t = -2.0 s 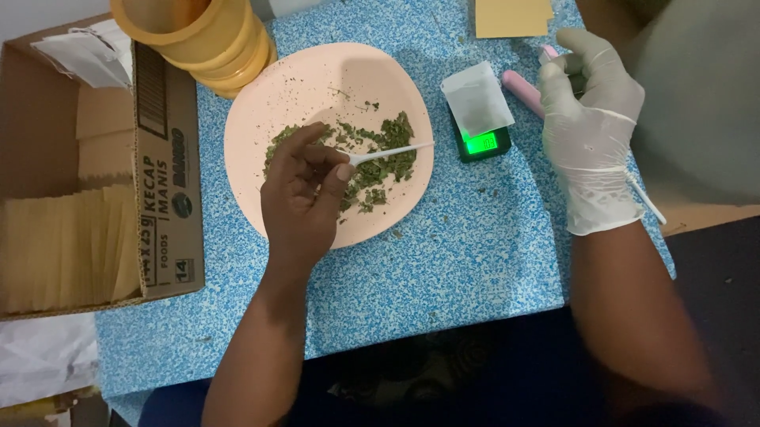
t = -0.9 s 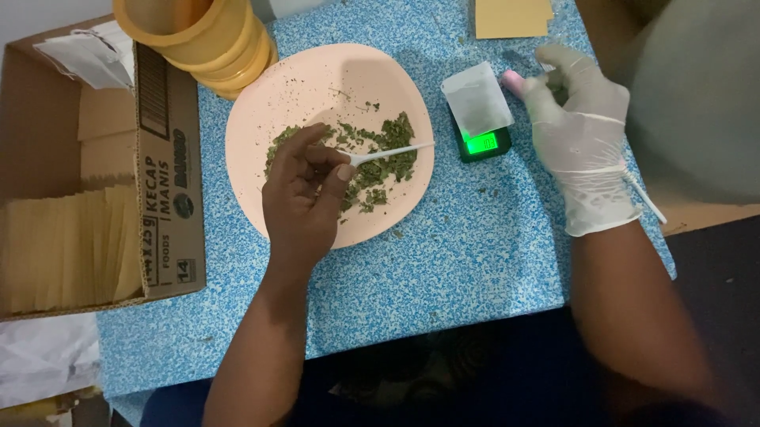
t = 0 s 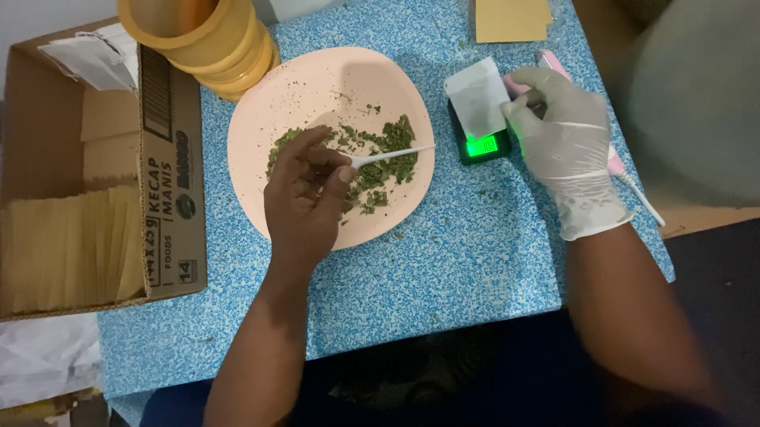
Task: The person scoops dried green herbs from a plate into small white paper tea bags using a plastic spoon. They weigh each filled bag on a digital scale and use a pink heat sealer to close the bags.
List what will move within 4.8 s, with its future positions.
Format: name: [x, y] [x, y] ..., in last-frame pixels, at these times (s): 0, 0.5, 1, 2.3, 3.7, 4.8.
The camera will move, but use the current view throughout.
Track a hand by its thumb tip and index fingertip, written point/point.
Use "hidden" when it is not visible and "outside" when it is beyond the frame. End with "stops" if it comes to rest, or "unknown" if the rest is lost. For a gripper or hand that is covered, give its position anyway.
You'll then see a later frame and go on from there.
white paper tea bag: [479, 98] [411, 84] [234, 117] [252, 142] [313, 171] [317, 175]
white plastic spoon: [379, 158] [379, 158] [379, 158] [372, 156] [379, 122] [365, 132]
left hand: [347, 169]/[326, 132] [340, 166]/[326, 128] [249, 144]/[251, 142] [230, 142]/[243, 140] [291, 163]/[296, 186] [334, 199]/[324, 136]
right hand: [516, 101]/[508, 79] [458, 111]/[465, 66] [333, 133]/[319, 107] [372, 161]/[372, 153] [385, 115]/[390, 114] [400, 99]/[415, 117]

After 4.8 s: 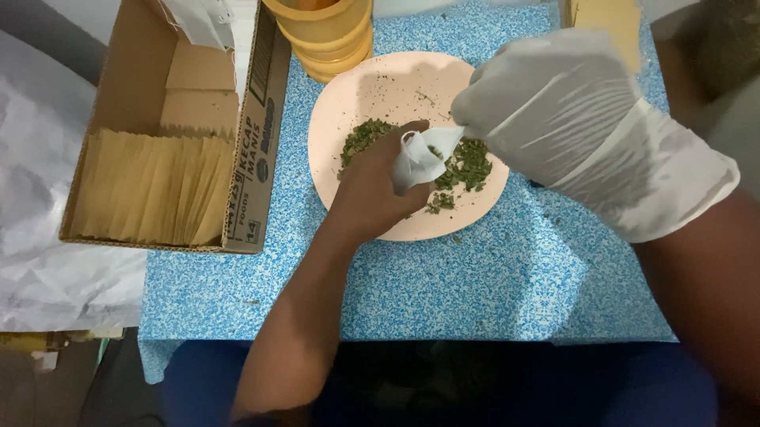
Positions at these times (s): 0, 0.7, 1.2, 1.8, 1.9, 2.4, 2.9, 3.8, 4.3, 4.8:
white paper tea bag: [417, 163] [418, 165] [391, 138] [405, 143] [411, 140] [413, 137] [412, 141] [405, 135] [401, 131] [401, 130]
white plastic spoon: [456, 133] [458, 117] [446, 136] [465, 158] stops
left hand: [426, 188]/[427, 127] [422, 169]/[420, 126] [382, 129]/[390, 120] [407, 144]/[400, 130] [401, 139]/[399, 128] [426, 152]/[423, 125] [426, 156]/[427, 133] [413, 146]/[402, 117] stops
right hand: [506, 108]/[515, 128] [550, 81]/[542, 118] [455, 140]/[459, 136] [424, 143]/[432, 106] [434, 137]/[444, 100] [438, 139]/[450, 102] [442, 138]/[460, 94] [597, 138]/[583, 106] [589, 141]/[572, 114] [584, 139]/[571, 116]

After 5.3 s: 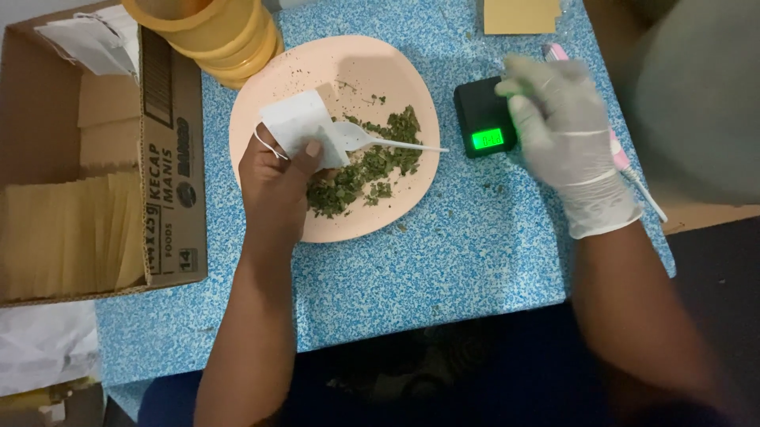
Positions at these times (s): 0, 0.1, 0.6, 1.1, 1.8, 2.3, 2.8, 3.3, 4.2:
white paper tea bag: [304, 129] [305, 129] [302, 131] [302, 130] [366, 138] [379, 159] [388, 155] [406, 142] [473, 84]
left hand: [314, 143]/[299, 113] [316, 144]/[299, 115] [313, 142]/[295, 111] [312, 142]/[294, 108] [330, 139]/[350, 110] [344, 167]/[372, 147] [389, 167]/[391, 141] [355, 137]/[371, 122] [450, 84]/[437, 55]
right hand: [517, 102]/[504, 63] [530, 100]/[513, 70] [529, 101]/[508, 75] [525, 108]/[509, 84] [439, 154]/[430, 117] [416, 178]/[408, 153] [421, 172]/[417, 154] [426, 161]/[425, 147] [506, 114]/[510, 73]

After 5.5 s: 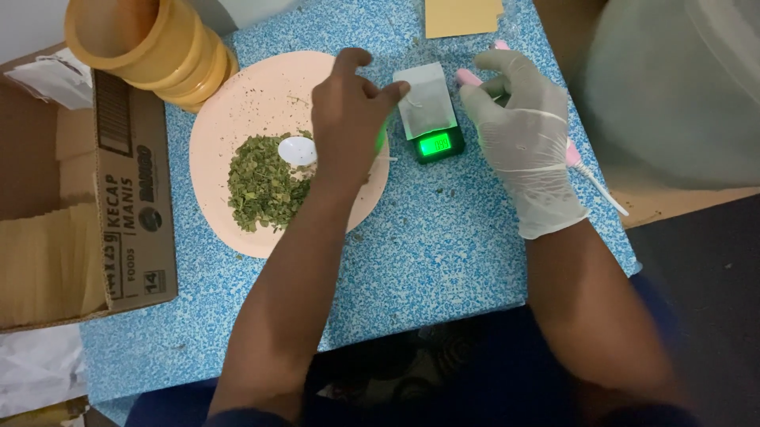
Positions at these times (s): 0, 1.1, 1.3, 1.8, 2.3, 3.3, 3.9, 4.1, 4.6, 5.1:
white paper tea bag: [425, 100] [425, 100] [425, 100] [425, 100] [425, 100] [425, 100] [425, 100] [425, 100] [430, 101] [324, 73]
left hand: [404, 82]/[372, 64] [194, 139]/[187, 130] [196, 140]/[190, 131] [198, 140]/[193, 132] [202, 140]/[196, 131] [373, 110]/[362, 71] [388, 67]/[411, 50] [393, 68]/[401, 46] [408, 81]/[406, 64] [305, 89]/[308, 78]
right hand: [471, 84]/[475, 64] [470, 87]/[472, 67] [468, 86]/[470, 67] [466, 84]/[469, 67] [463, 84]/[469, 68] [473, 94]/[470, 75] [472, 83]/[476, 67] [473, 86]/[473, 69] [468, 81]/[474, 69] [460, 112]/[433, 81]

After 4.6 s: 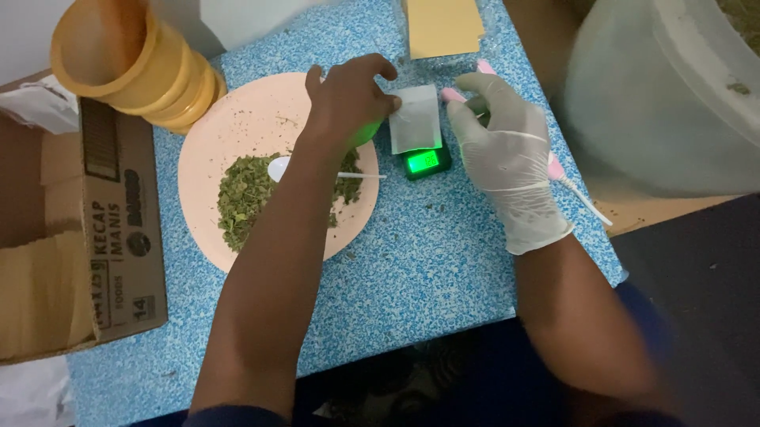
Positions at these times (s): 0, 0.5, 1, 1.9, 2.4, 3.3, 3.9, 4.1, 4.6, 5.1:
white paper tea bag: [416, 119] [309, 102] [254, 152] [260, 159] [294, 165] [297, 164] [315, 178] [334, 149] [427, 77] [411, 99]
left hand: [393, 98]/[391, 81] [291, 112]/[294, 102] [230, 149]/[227, 140] [235, 145]/[231, 135] [268, 150]/[267, 140] [269, 149]/[267, 140] [283, 160]/[280, 149] [286, 160]/[270, 131] [296, 155]/[280, 129] [295, 155]/[280, 130]
right hand: [451, 99]/[457, 87] [445, 129]/[417, 99] [450, 135]/[412, 106] [448, 135]/[413, 107] [465, 137]/[435, 118] [458, 123]/[433, 103] [345, 201]/[344, 183] [364, 171]/[363, 153] [449, 105]/[446, 106] [437, 121]/[446, 117]

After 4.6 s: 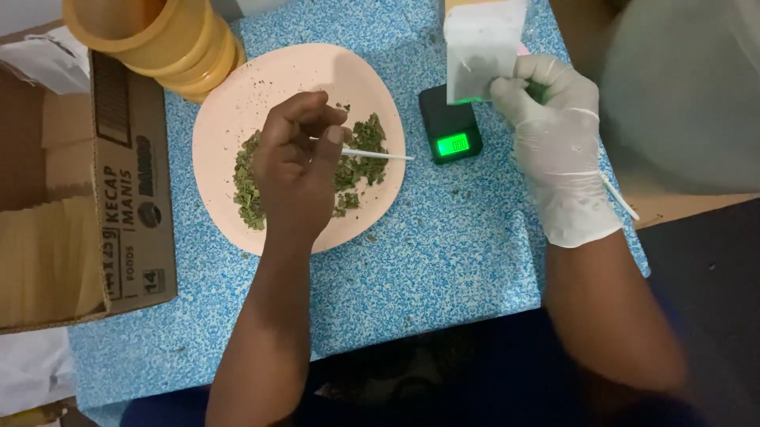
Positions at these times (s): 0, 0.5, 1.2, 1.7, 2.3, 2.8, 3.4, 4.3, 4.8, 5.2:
white paper tea bag: [482, 52] [457, 76] [448, 93] [450, 96] [450, 96] [450, 96] [450, 96] [449, 96] [449, 95] [423, 82]
left hand: [337, 127]/[323, 97] [335, 127]/[323, 99] [337, 126]/[324, 99] [336, 128]/[323, 98] [338, 129]/[325, 99] [336, 128]/[325, 99] [337, 128]/[325, 100] [336, 129]/[323, 99] [336, 127]/[323, 98] [316, 122]/[304, 92]
right hand: [496, 86]/[494, 86] [479, 102]/[491, 98] [479, 107]/[476, 96] [484, 74]/[491, 87] [483, 73]/[492, 86] [484, 73]/[491, 89] [485, 74]/[492, 89] [485, 95]/[483, 97] [485, 107]/[478, 95] [466, 101]/[458, 82]

